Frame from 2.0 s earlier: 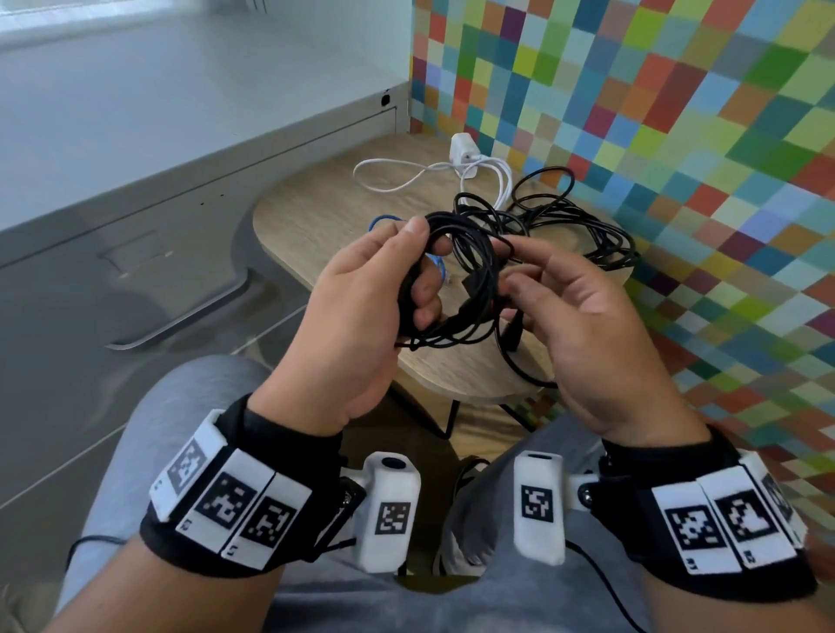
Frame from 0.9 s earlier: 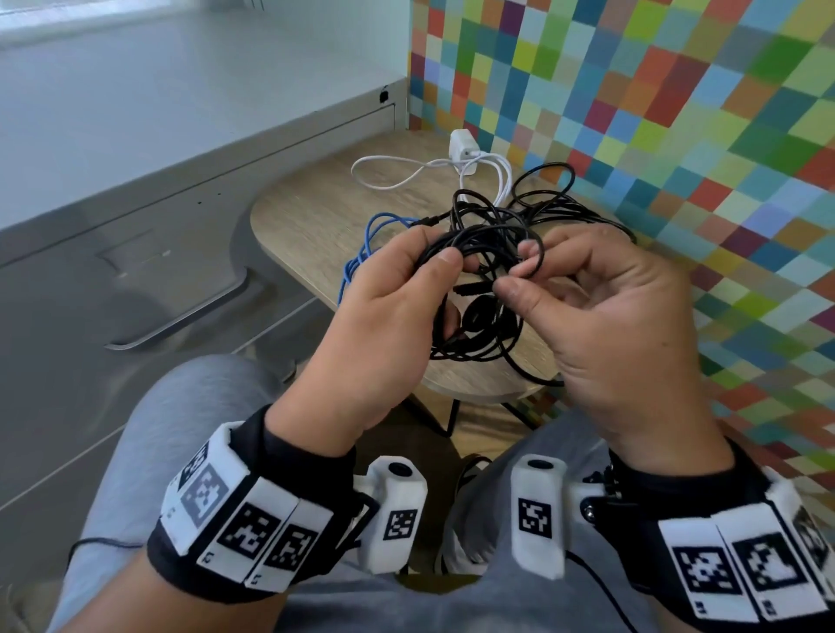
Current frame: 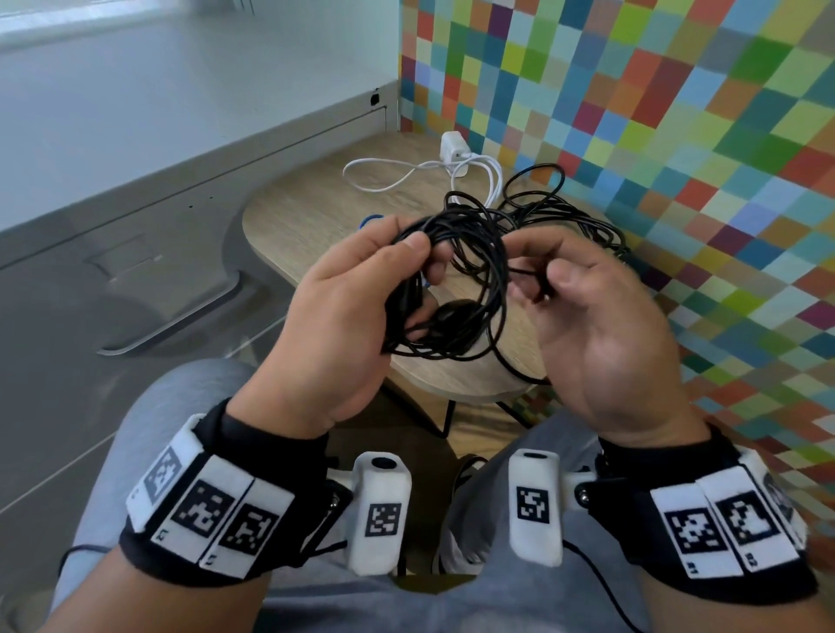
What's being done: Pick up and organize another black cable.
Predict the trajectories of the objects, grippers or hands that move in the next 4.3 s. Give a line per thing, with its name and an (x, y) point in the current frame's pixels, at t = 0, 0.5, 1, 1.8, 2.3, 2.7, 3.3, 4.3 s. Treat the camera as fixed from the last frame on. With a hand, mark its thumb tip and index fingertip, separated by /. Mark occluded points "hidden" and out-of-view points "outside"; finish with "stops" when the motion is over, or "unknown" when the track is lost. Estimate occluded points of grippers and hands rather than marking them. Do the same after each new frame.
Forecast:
thin coiled black cable with inline switch: (449, 283) (420, 275) (448, 270) (475, 297) (437, 264) (443, 274) (436, 270) (460, 283)
left hand: (421, 248)/(447, 255) (395, 243)/(421, 255) (434, 243)/(450, 249) (453, 261)/(476, 267) (410, 234)/(427, 240) (412, 238)/(438, 249) (405, 237)/(427, 245) (446, 256)/(458, 251)
right hand: (531, 265)/(502, 249) (563, 247)/(537, 239) (482, 304)/(495, 271) (492, 276)/(500, 292) (493, 301)/(484, 276) (477, 295)/(463, 266) (454, 320)/(472, 281) (525, 271)/(520, 265)

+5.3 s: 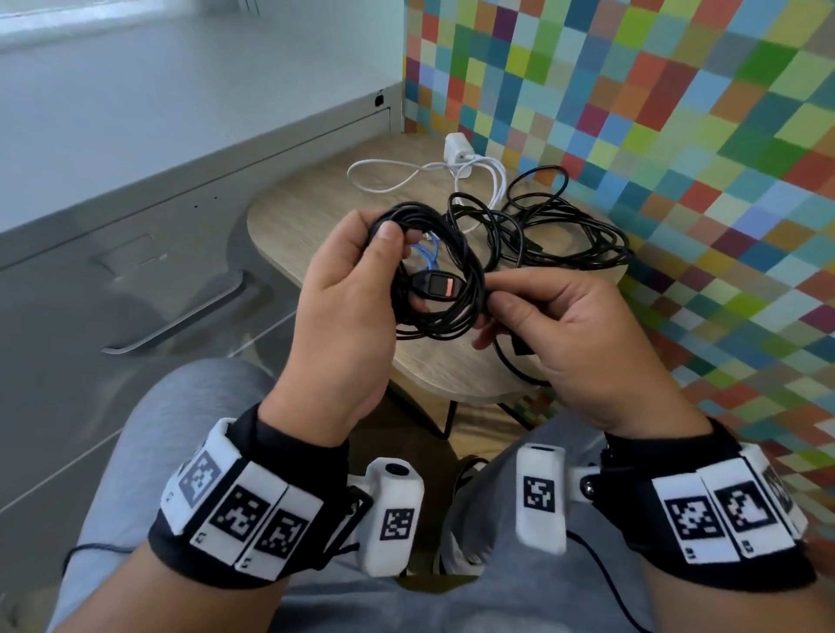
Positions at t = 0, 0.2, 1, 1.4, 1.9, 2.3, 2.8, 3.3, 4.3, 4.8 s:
thin coiled black cable with inline switch: (432, 271) (430, 269) (409, 253) (426, 261) (402, 253) (427, 268) (496, 298) (466, 298) (466, 294) (460, 288)
left hand: (391, 228)/(418, 233) (389, 230)/(416, 237) (369, 224)/(392, 226) (393, 234)/(416, 234) (368, 224)/(388, 221) (396, 232)/(416, 228) (475, 272)/(495, 258) (442, 263)/(470, 263) (439, 263)/(462, 267) (427, 255)/(454, 251)
right hand: (492, 297)/(468, 285) (490, 300)/(467, 290) (519, 293)/(515, 275) (586, 246)/(578, 237) (518, 278)/(494, 232) (479, 297)/(487, 259) (502, 280)/(526, 238) (538, 260)/(504, 288) (513, 273)/(500, 260) (528, 256)/(493, 249)

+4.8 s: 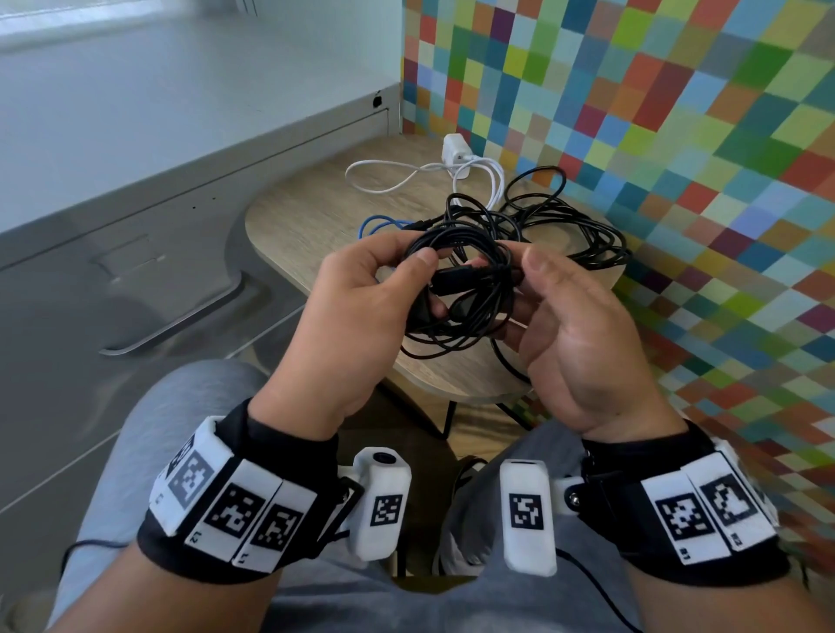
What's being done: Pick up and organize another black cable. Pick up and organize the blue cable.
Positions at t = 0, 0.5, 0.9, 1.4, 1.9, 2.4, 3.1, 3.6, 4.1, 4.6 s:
thin coiled black cable with inline switch: (458, 288) (470, 291) (470, 297) (461, 300) (318, 198) (308, 208) (302, 201) stops
blue ethernet cable: (376, 226) (376, 226) (376, 226) (376, 226) (376, 226) (376, 226) (376, 226) (376, 226) (357, 265) (273, 255)
left hand: (425, 256)/(452, 251) (449, 266)/(459, 244) (453, 269)/(466, 243) (438, 267)/(455, 247) (296, 174)/(312, 172) (291, 183)/(301, 182) (223, 191)/(231, 172) (363, 244)/(362, 230) (331, 252)/(330, 221) (245, 247)/(235, 221)
right hand: (526, 256)/(491, 249) (510, 268)/(496, 253) (507, 264)/(494, 249) (503, 277)/(484, 257) (438, 215)/(432, 194) (393, 273)/(385, 248) (401, 272)/(392, 250) (430, 264)/(409, 242) (452, 252)/(435, 230) (428, 254)/(418, 230)

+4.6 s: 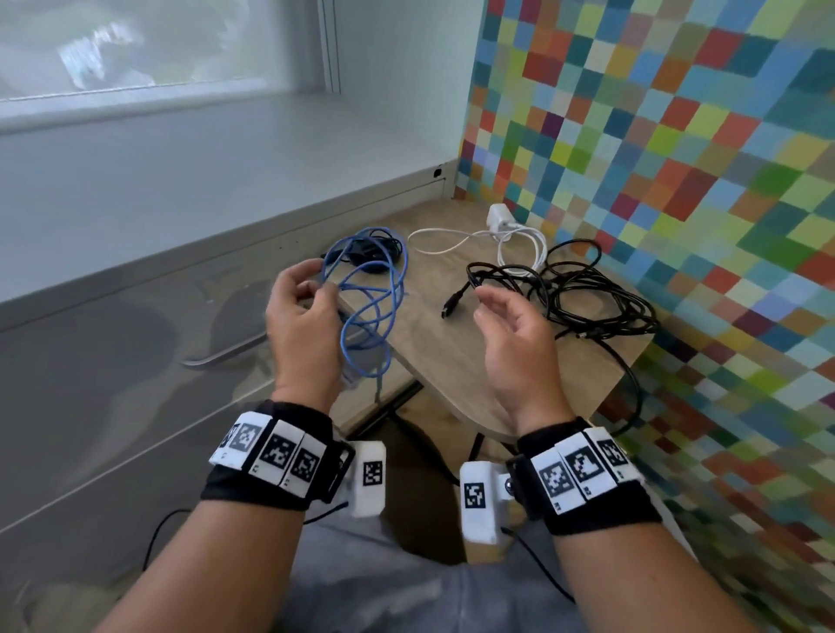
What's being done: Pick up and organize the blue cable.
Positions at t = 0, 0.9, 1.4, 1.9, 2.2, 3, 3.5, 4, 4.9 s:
blue ethernet cable: (367, 298) (503, 344) (521, 344) (520, 340) (490, 322) (568, 327) (574, 329) (583, 315) (489, 349)
left hand: (330, 287)/(326, 266) (436, 336)/(452, 323) (413, 300)/(422, 324) (400, 311)/(427, 288) (412, 309)/(428, 287) (491, 360)/(477, 355) (466, 335)/(486, 311) (382, 311)/(426, 301) (429, 335)/(454, 300)
right hand: (482, 307)/(474, 286) (534, 351)/(524, 338) (564, 344)/(559, 347) (567, 352)/(574, 342) (563, 351)/(591, 321) (538, 342)/(516, 374) (538, 339)/(527, 352) (594, 330)/(567, 333) (560, 345)/(542, 330)

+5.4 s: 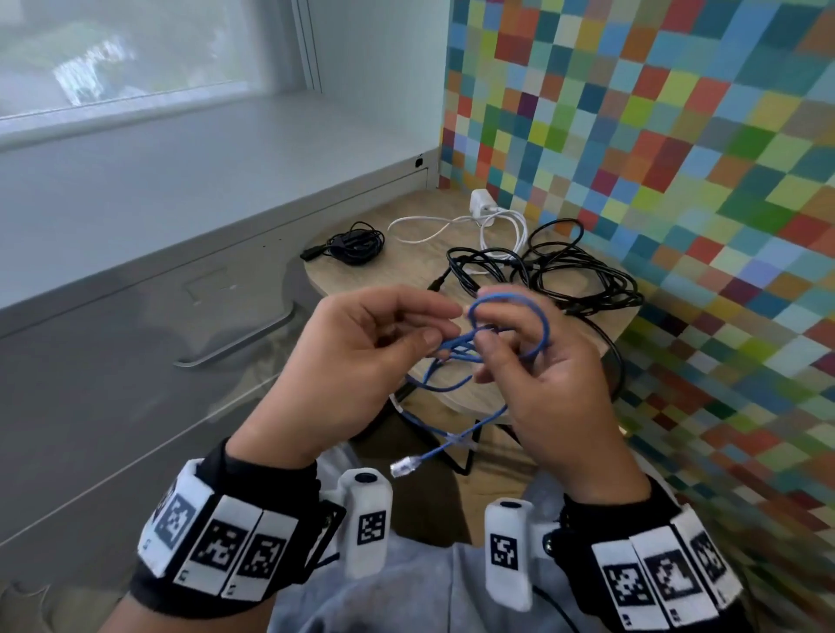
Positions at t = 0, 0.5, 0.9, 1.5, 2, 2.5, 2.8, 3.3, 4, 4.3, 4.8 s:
blue ethernet cable: (470, 359) (513, 344) (535, 336) (461, 391) (437, 366) (451, 348) (448, 380) (466, 433) (393, 390) (417, 407) (409, 401)
left hand: (433, 336)/(452, 315) (376, 283)/(398, 284) (262, 271)/(274, 279) (414, 301)/(435, 304) (397, 309)/(414, 304) (349, 262)/(371, 314) (305, 271)/(325, 301) (457, 361)/(458, 319) (359, 268)/(376, 294) (389, 275)/(399, 300) (373, 277)/(383, 289)
right hand: (479, 332)/(473, 311) (582, 299)/(567, 310) (635, 304)/(613, 314) (491, 334)/(484, 345) (469, 363)/(459, 334) (516, 321)/(522, 341) (567, 306)/(561, 316) (504, 324)/(480, 339) (506, 329)/(508, 296) (464, 348)/(463, 300) (433, 390)/(454, 322)

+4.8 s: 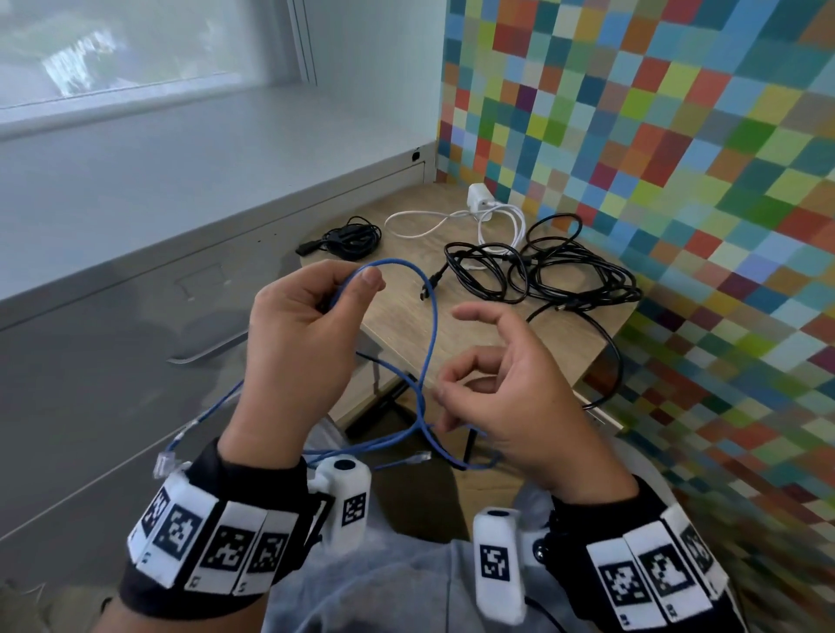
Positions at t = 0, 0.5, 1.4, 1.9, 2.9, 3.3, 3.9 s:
blue ethernet cable: (407, 398) (419, 369) (388, 334) (394, 347) (418, 404) (446, 350) (483, 315)
left hand: (370, 271)/(381, 284) (332, 258)/(350, 272) (189, 256)/(201, 265) (170, 251)/(182, 257) (396, 287)/(425, 253) (379, 294)/(394, 263) (451, 427)/(469, 396)
right hand: (431, 387)/(453, 318) (492, 326)/(489, 335) (612, 293)/(598, 288) (637, 302)/(631, 286) (447, 384)/(452, 321) (497, 329)/(492, 359) (564, 296)/(549, 321)

